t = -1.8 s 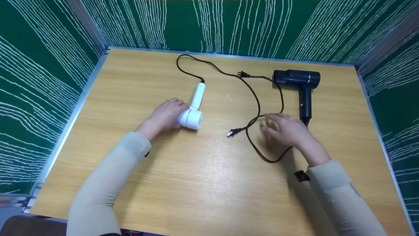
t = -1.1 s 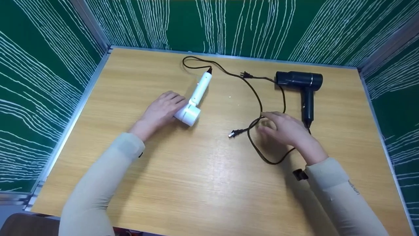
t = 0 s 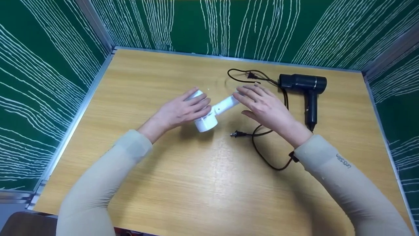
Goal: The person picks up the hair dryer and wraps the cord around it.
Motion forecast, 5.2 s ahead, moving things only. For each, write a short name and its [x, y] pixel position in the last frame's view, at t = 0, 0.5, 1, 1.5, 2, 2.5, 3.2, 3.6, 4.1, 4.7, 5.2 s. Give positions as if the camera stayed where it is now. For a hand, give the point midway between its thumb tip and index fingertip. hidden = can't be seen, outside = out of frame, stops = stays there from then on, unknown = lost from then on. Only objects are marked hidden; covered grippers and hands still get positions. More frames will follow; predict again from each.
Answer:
white hair dryer with black cord: [213, 111] [218, 113] [222, 110] [223, 102] [223, 105] [220, 108] [220, 108] [218, 106] [213, 97] [213, 89] [211, 84]
left hand: [207, 106] [213, 108] [214, 105] [201, 88] [203, 87] [210, 89] [218, 93] [216, 88] [209, 80] [208, 71] [204, 67]
right hand: [247, 102] [249, 102] [253, 100] [257, 96] [255, 98] [252, 102] [251, 104] [254, 104] [270, 93] [270, 99] [281, 99]

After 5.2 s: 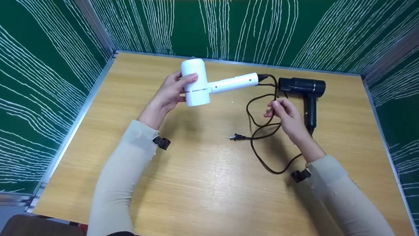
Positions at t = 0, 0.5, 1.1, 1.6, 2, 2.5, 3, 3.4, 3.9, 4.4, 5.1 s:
white hair dryer with black cord: [209, 87] [207, 88] [207, 93] [212, 93] [212, 92] [213, 100] [215, 105] [212, 99] [211, 95] [210, 93] [210, 91]
left hand: [203, 71] [201, 73] [203, 77] [208, 76] [206, 75] [211, 82] [214, 86] [210, 83] [207, 79] [205, 77] [205, 76]
right hand: [280, 103] [284, 97] [283, 92] [267, 95] [257, 108] [266, 108] [268, 92] [262, 93] [262, 97] [261, 99] [261, 110]

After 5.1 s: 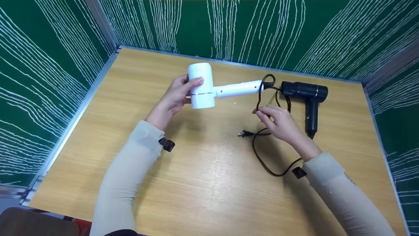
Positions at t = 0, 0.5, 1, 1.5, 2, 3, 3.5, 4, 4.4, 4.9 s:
white hair dryer with black cord: [215, 91] [217, 102] [216, 106] [211, 100] [210, 93] [210, 90] [212, 89] [214, 97] [214, 106] [213, 103]
left hand: [210, 75] [215, 84] [216, 88] [210, 84] [206, 78] [206, 74] [207, 74] [211, 80] [216, 87] [214, 85]
right hand: [264, 112] [271, 111] [272, 101] [265, 98] [260, 100] [259, 107] [262, 107] [268, 111] [271, 108] [264, 97]

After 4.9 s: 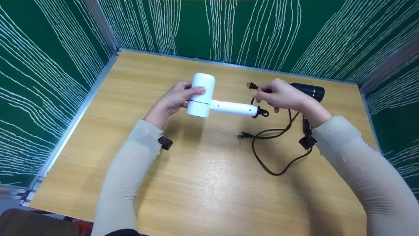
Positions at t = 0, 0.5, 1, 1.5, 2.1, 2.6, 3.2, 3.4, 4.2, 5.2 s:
white hair dryer with black cord: [212, 104] [212, 103] [211, 101] [208, 94] [211, 94] [212, 92] [215, 96] [215, 98] [213, 102] [211, 93]
left hand: [213, 86] [212, 85] [211, 84] [205, 79] [209, 77] [209, 75] [212, 79] [213, 81] [215, 85] [209, 77]
right hand: [262, 97] [260, 95] [258, 92] [258, 98] [256, 114] [255, 119] [257, 113] [261, 109] [259, 93] [255, 108]

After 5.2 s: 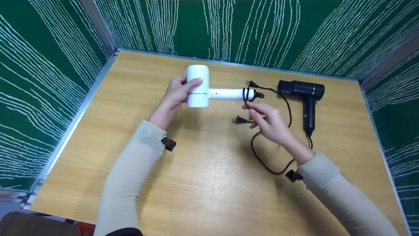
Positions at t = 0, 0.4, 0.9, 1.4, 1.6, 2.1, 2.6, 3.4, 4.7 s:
white hair dryer with black cord: [210, 93] [212, 94] [216, 96] [218, 96] [219, 98] [219, 104] [217, 101] [213, 92] [217, 90]
left hand: [208, 77] [209, 76] [213, 77] [216, 78] [217, 80] [218, 87] [217, 84] [210, 75] [212, 73]
right hand: [254, 107] [252, 115] [254, 119] [254, 116] [258, 112] [262, 103] [261, 94] [258, 99] [251, 113]

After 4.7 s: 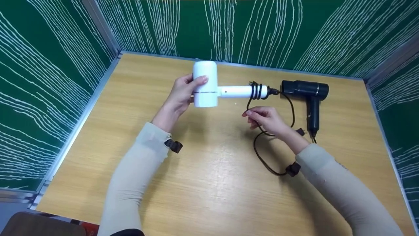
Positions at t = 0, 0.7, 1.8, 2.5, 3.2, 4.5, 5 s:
white hair dryer with black cord: [219, 91] [222, 105] [218, 95] [219, 86] [223, 89] [224, 96] [224, 102]
left hand: [214, 74] [221, 86] [217, 78] [213, 69] [219, 71] [221, 78] [223, 82]
right hand: [254, 113] [267, 102] [261, 93] [255, 105] [253, 114] [264, 104] [266, 92]

